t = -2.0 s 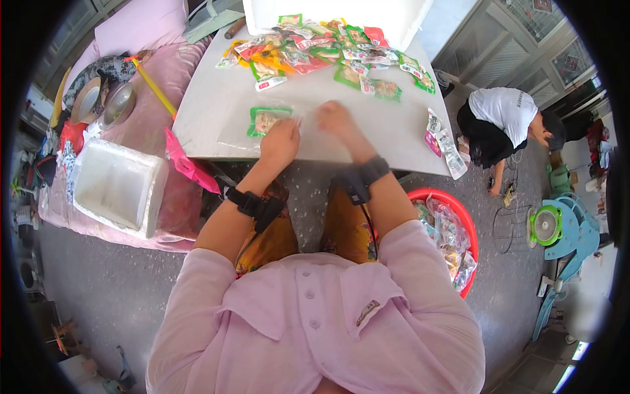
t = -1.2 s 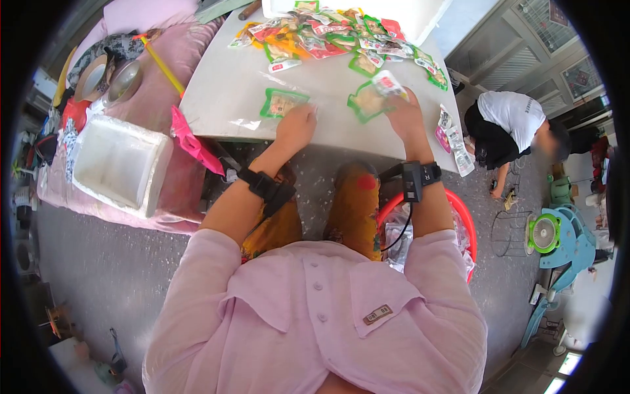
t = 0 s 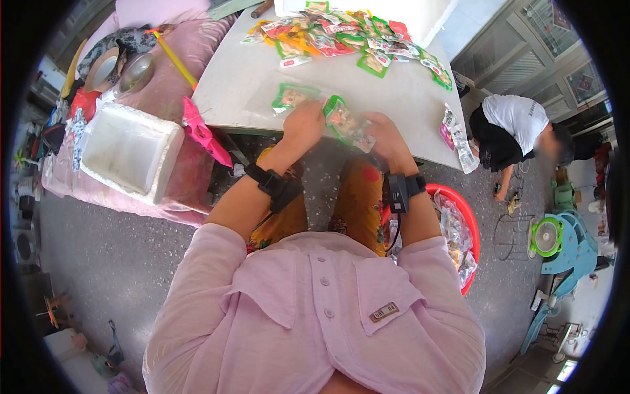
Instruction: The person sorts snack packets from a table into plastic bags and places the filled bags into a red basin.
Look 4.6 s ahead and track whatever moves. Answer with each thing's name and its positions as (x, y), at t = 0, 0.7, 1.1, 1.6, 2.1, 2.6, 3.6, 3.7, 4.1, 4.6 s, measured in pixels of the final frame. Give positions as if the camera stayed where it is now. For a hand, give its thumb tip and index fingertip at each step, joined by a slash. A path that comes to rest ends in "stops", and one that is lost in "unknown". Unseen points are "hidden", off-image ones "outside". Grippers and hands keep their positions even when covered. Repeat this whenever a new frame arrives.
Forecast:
clear zip bag with green snack packets: (291, 100) (297, 102) (304, 99) (301, 94) (298, 97) (294, 109) (292, 104) (292, 101) (286, 101) (283, 101)
green snack packet: (346, 123) (300, 106) (297, 107) (299, 104) (297, 105) (295, 119) hidden hidden hidden hidden
green snack packet: (441, 76) (441, 76) (441, 76) (434, 66) (408, 85) (358, 132) (350, 119) (344, 114) (305, 101) (296, 100)
left hand: (320, 111)/(317, 111) (319, 122)/(319, 117) (316, 123)/(316, 119) (316, 123)/(315, 118) (316, 121)/(315, 117) (343, 142)/(337, 128) (312, 122)/(307, 119) (313, 118)/(310, 116) (313, 115)/(310, 112) (309, 128)/(307, 120)
right hand: (364, 130)/(360, 116) (330, 114)/(326, 112) (392, 79)/(388, 74) (433, 76)/(441, 73) (408, 97)/(406, 92) (367, 139)/(362, 125) (355, 126)/(356, 121) (354, 122)/(354, 118) (313, 109)/(309, 108) (313, 107)/(309, 107)

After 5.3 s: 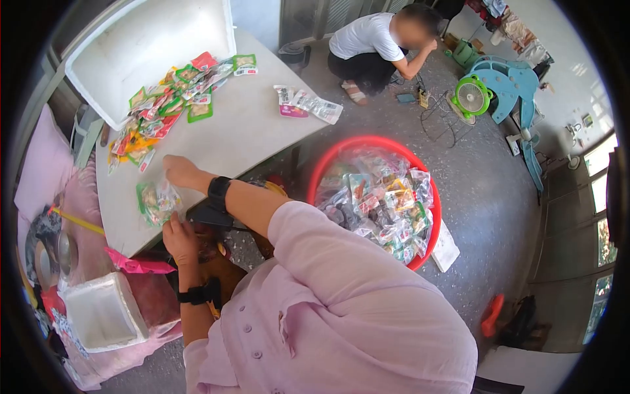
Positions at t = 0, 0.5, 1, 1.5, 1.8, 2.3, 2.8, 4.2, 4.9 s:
clear zip bag with green snack packets: (159, 200) (160, 188) (188, 193) (250, 240) (299, 197) (410, 193) (388, 172) (380, 174) (380, 174)
left hand: (183, 221)/(173, 212) (119, 200)/(120, 199) (145, 201)/(146, 199) (222, 217)/(222, 217) (216, 211)/(218, 202) (194, 233)/(195, 231) (191, 237)/(193, 237) (117, 310)/(115, 308) (121, 309)/(121, 308)
right hand: (169, 172)/(166, 169) (152, 145)/(154, 150) (204, 147)/(214, 149) (264, 230)/(267, 221) (330, 186)/(329, 185) (423, 180)/(421, 181) (401, 180)/(404, 179) (255, 205)/(254, 202) (255, 209)/(252, 205)

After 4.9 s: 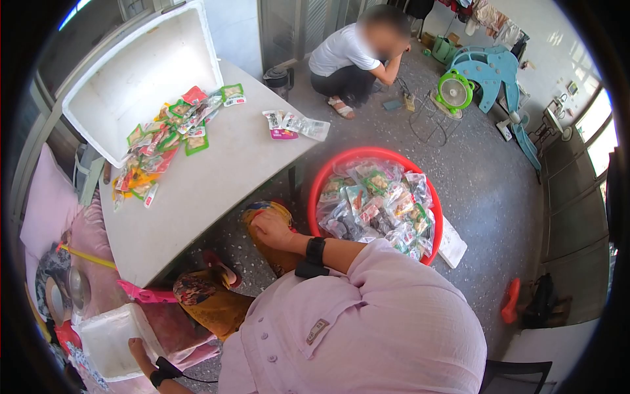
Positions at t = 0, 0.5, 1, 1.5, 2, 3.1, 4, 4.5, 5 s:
clear zip bag: hidden hidden hidden (125, 310) (160, 257) (144, 238) (144, 234) (146, 238) (149, 238)
red and white snack packet: hidden hidden hidden hidden (149, 167) (149, 167) (150, 150) (168, 190) (182, 220)
left hand: (138, 338)/(138, 338) (138, 338)/(137, 340) (130, 338)/(131, 342) (130, 308)/(132, 306) (182, 240)/(180, 246) (165, 234)/(163, 235) (166, 231)/(164, 232) (168, 227)/(168, 230) (169, 226)/(170, 228)
right hand: (260, 229)/(256, 226) (260, 225)/(258, 224) (262, 224)/(258, 220) (248, 220)/(245, 218) (173, 239)/(176, 238) (164, 217)/(165, 217) (161, 161)/(160, 157) (188, 185)/(184, 183) (194, 206)/(193, 206)

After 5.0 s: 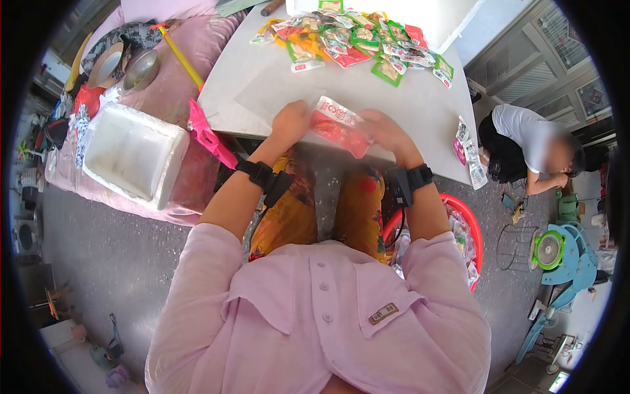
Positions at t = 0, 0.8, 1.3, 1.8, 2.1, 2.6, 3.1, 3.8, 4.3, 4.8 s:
clear zip bag: (273, 98) (290, 105) (276, 101) (271, 98) (275, 98) (283, 110) (297, 116) (289, 108) (295, 101) (286, 107)
red and white snack packet: (341, 126) (315, 109) (278, 96) (277, 92) (279, 93) (287, 106) (292, 110) (284, 90) (288, 83) (282, 86)
red and white snack packet: (350, 56) (350, 56) (350, 56) (352, 56) (364, 67) (363, 118) (317, 126) (290, 115) (294, 109) (289, 112)
red and white snack packet: (414, 35) (414, 35) (414, 35) (414, 35) (414, 35) (414, 35) (414, 35) (414, 35) (415, 36) (421, 47)
left hand: (306, 110)/(303, 111) (319, 117)/(315, 117) (313, 116)/(310, 114) (313, 124)/(312, 119) (314, 120)/(312, 118) (327, 113)/(323, 114) (339, 121)/(335, 119) (330, 124)/(327, 125) (330, 123)/(329, 120) (327, 133)/(327, 128)
right hand: (358, 125)/(352, 122) (340, 116)/(339, 117) (346, 90)/(348, 86) (347, 65)/(349, 62) (382, 74)/(379, 73) (381, 137)/(379, 134) (343, 137)/(338, 137) (396, 80)/(396, 79) (422, 47)/(430, 51) (436, 59)/(440, 53)

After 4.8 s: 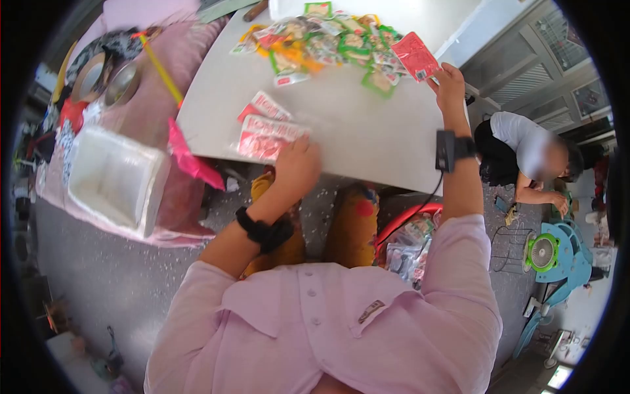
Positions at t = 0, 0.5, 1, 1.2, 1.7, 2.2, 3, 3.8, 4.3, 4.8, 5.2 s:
clear zip bag: (268, 131) (270, 145) (272, 149) (271, 144) (268, 149) (270, 150) (291, 161) (287, 163) (284, 173) (290, 175) (322, 213)
red and white snack packet: (263, 108) (260, 127) (261, 131) (264, 125) (266, 125) (269, 131) hidden hidden hidden hidden hidden
red and white snack packet: (271, 137) (271, 148) (262, 149) (259, 143) (254, 147) (263, 152) hidden hidden hidden hidden hidden
red and white snack packet: (417, 57) (334, 181) (371, 167) (359, 150) (358, 152) (339, 199) (296, 158) (290, 160) hidden hidden hidden
left hand: (313, 159)/(313, 154) (332, 175)/(336, 158) (316, 137)/(308, 120) (309, 144)/(302, 130) (301, 174)/(293, 151) (297, 167)/(296, 163) (325, 184)/(321, 180) (329, 181)/(326, 179) (316, 178)/(314, 174) (295, 201)/(300, 192) (286, 142)/(294, 147)
right hand: (434, 71)/(437, 64) (372, 197)/(371, 182) (393, 178)/(388, 177) (380, 159)/(376, 161) (381, 160)/(380, 163) (366, 197)/(363, 199) (327, 164)/(320, 161) (309, 193)/(304, 182) (344, 163)/(349, 152) (341, 145)/(337, 140) (392, 162)/(388, 155)

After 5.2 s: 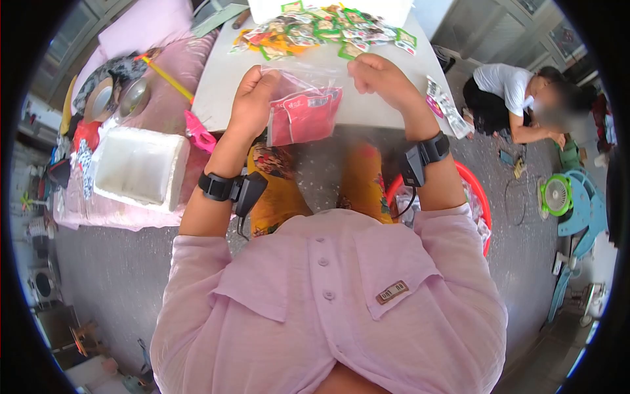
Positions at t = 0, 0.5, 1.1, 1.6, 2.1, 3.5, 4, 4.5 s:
clear zip bag: (303, 106) (375, 186) (493, 257) (483, 239) hidden hidden hidden hidden
clear zip bag: hidden hidden hidden hidden hidden (197, 130) (272, 142) (279, 143)
left hand: (274, 73)/(280, 76) (353, 148)/(357, 149) (311, 154)/(309, 155) (307, 154)/(307, 155) (281, 137)/(280, 137) (214, 135)/(220, 138) (293, 136)/(296, 143) (301, 142)/(305, 147)
right hand: (347, 73)/(348, 75) (402, 180)/(399, 175) (503, 256)/(502, 259) (485, 255)/(485, 252) (465, 181)/(465, 180) (303, 133)/(303, 130) (301, 132)/(298, 134) (308, 145)/(308, 143)

